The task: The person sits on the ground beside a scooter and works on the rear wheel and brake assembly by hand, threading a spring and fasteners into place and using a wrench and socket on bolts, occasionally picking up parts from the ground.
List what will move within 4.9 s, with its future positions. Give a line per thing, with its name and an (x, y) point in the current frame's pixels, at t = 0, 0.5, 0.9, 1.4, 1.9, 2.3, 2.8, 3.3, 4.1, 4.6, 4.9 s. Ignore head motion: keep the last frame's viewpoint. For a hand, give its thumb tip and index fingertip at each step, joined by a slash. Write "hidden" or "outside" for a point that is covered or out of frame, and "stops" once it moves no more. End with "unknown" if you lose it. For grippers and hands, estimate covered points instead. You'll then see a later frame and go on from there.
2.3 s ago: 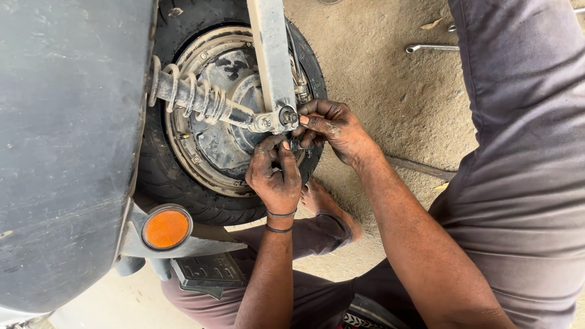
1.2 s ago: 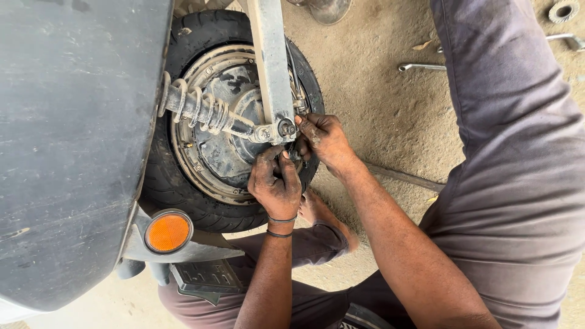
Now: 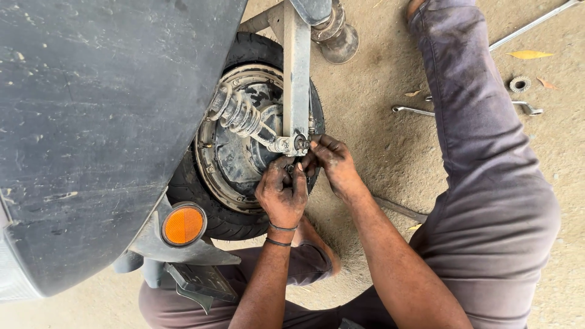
silver offset ring spanner: (515, 102) (515, 102) (515, 102) (515, 102) (515, 102) (515, 102) (515, 102) (515, 102) (515, 102) (515, 102) (463, 101)
left hand: (298, 167)/(291, 160) (301, 170)/(293, 159) (295, 172)/(290, 162) (286, 169)/(285, 164) (285, 169)/(284, 165) (286, 170)/(285, 164) (286, 170)/(285, 164) (288, 171)/(286, 165) (295, 169)/(290, 163) stops
right hand: (311, 139)/(307, 153) (313, 136)/(308, 144) (310, 137)/(302, 145) (303, 139)/(297, 149) (301, 140)/(296, 151) (300, 140)/(294, 151) (302, 141)/(297, 150) (301, 141)/(295, 152) (343, 123)/(345, 116) (506, 83)/(514, 74) (492, 99)/(504, 100)

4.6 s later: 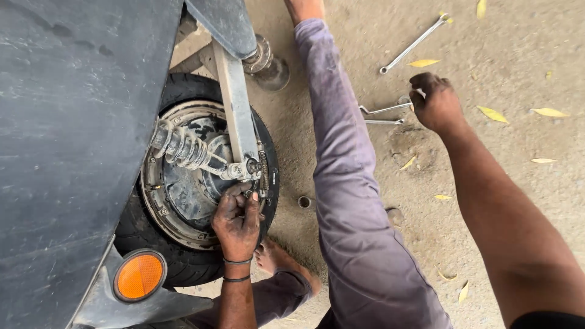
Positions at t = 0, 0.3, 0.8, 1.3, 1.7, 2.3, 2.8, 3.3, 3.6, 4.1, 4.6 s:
steel axle nut: (423, 87) (423, 87) (423, 87) (423, 87) (423, 87) (423, 87) (423, 87) (378, 95) (339, 102) (263, 163) (259, 164)
flat metal washer: hidden hidden hidden (272, 144) (260, 157) (256, 165) (256, 167) (256, 167) (256, 167) hidden hidden
silver offset ring spanner: (390, 108) (388, 107) (388, 121) (423, 147) (423, 147) (423, 147) (423, 147) (423, 147) hidden hidden hidden
right hand: (415, 88)/(418, 80) (409, 102)/(418, 102) (396, 110)/(412, 105) (288, 130)/(282, 128) (276, 159)/(263, 149) (270, 170)/(263, 147) (426, 90)/(439, 61) (421, 75)/(418, 68) (349, 84)/(363, 98) (278, 172)/(262, 152) (262, 161)/(274, 159)

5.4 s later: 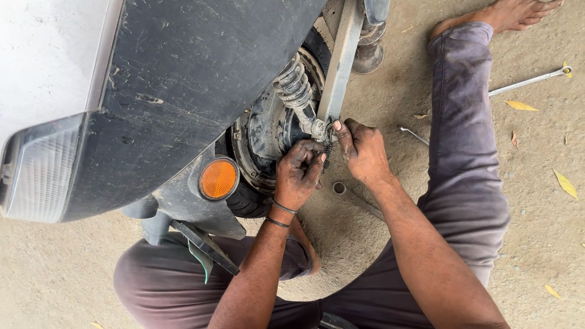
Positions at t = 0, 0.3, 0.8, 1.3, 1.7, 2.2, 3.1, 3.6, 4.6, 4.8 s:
right hand: (336, 126)/(349, 138) (334, 133)/(348, 140) (334, 131)/(347, 139) (332, 133)/(348, 141) (335, 130)/(347, 140) (330, 132)/(346, 139) (329, 136)/(345, 137) (329, 136)/(344, 135) (333, 141)/(339, 127) (333, 145)/(342, 123)

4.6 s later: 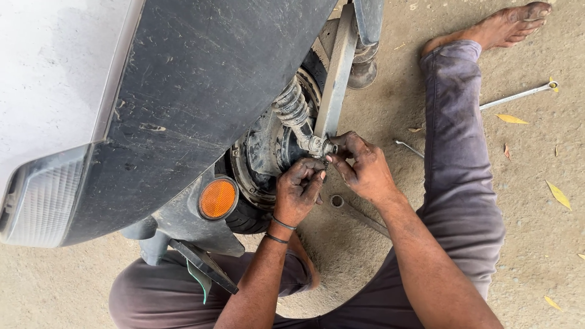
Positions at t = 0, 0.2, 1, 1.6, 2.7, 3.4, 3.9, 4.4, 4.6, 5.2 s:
large dark combination wrench: (364, 218) (364, 218) (364, 218) (364, 218) (364, 218) (364, 218) (364, 218) (364, 218) (364, 218) (374, 226)
left hand: (323, 174)/(323, 168) (322, 174)/(321, 168) (322, 176)/(319, 167) (315, 165)/(317, 162) (316, 171)/(317, 168) (317, 172)/(318, 167) (319, 172)/(320, 167) (321, 173)/(322, 167) (320, 176)/(320, 172) (310, 171)/(308, 165)
right hand: (330, 157)/(336, 143) (330, 161)/(338, 139) (324, 155)/(336, 148) (331, 153)/(333, 141) (322, 156)/(336, 152) (326, 149)/(339, 146) (320, 151)/(335, 143) (333, 145)/(341, 147) (374, 127)/(368, 138) (337, 202)/(343, 206)

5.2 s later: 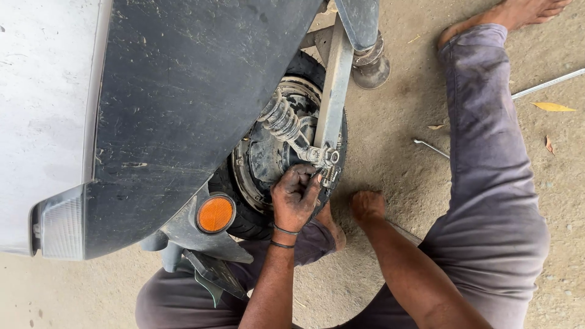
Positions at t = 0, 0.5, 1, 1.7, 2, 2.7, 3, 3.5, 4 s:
large dark combination wrench: (399, 228) (375, 182) (355, 154) (349, 132) (347, 133) (347, 139) (356, 135) (347, 133) hidden
left hand: (317, 178)/(314, 172) (321, 173)/(319, 168) (335, 164)/(323, 165) (351, 142)/(329, 150) (352, 138)/(332, 147) (355, 140)/(332, 149) (359, 145)/(328, 148) (355, 139)/(335, 145) (319, 135)/(318, 147)
right hand: (358, 204)/(365, 208) (351, 156)/(357, 163) (358, 158)/(364, 141) (352, 136)/(360, 111) (355, 128)/(364, 115) (359, 123)/(360, 125) (341, 131)/(345, 138) (340, 116)/(347, 124) (322, 125)/(333, 133)

